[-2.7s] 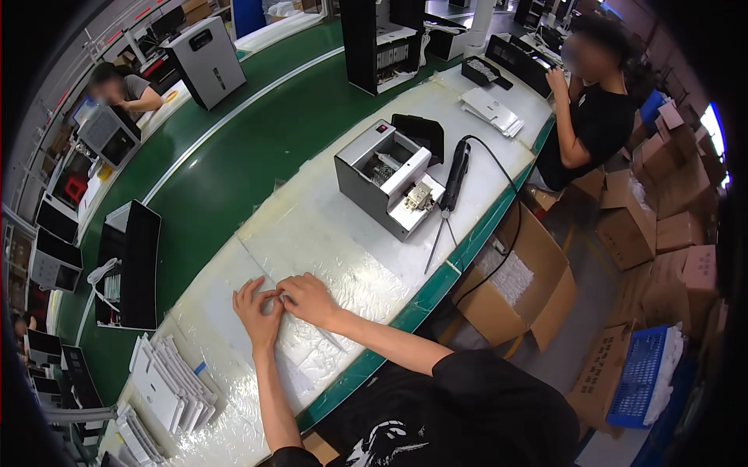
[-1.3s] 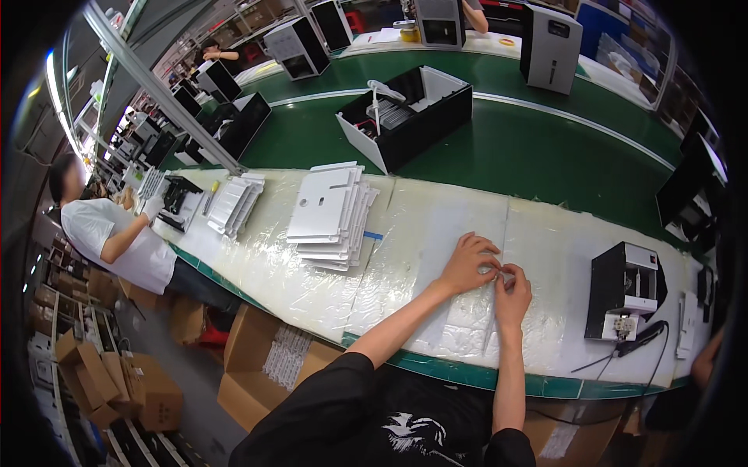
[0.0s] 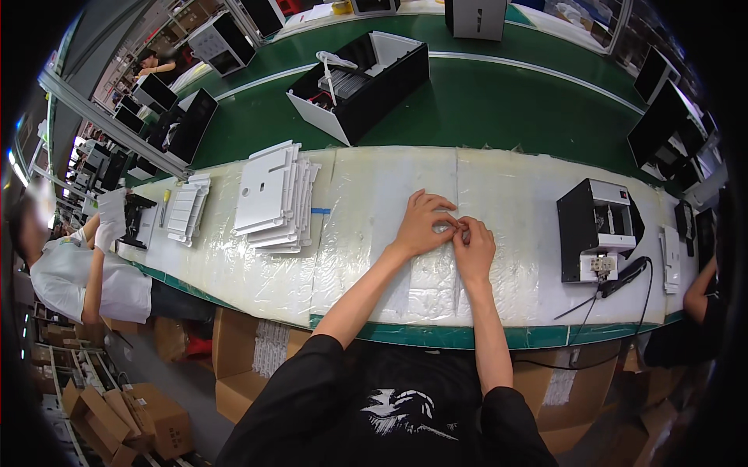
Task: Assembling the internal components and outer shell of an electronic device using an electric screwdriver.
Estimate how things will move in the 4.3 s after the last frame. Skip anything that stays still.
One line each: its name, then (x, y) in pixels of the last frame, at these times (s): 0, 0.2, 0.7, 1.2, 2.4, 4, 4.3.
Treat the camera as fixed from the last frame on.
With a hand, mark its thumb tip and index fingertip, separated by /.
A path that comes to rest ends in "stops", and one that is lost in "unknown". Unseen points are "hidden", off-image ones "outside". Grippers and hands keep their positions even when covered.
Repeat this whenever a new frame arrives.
left hand: (452, 232)/(452, 227) (451, 231)/(453, 228) (450, 228)/(451, 226) (448, 226)/(450, 225) (448, 226)/(451, 224) (356, 237)/(357, 224) (356, 236)/(357, 224)

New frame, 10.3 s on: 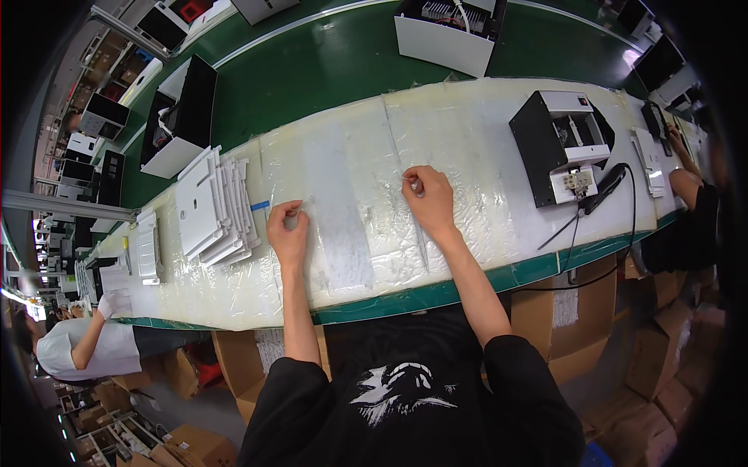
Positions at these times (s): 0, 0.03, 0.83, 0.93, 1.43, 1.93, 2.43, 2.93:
black and white open device housing: (179, 118) (179, 118) (179, 118) (179, 118) (179, 118) (179, 118) (200, 97) (233, 79)
left hand: (301, 214)/(298, 205) (300, 214)/(297, 204) (299, 214)/(297, 204) (299, 214)/(297, 204) (303, 213)/(301, 205) (298, 181)/(293, 166) (219, 111)/(201, 104) (248, 74)/(233, 67)

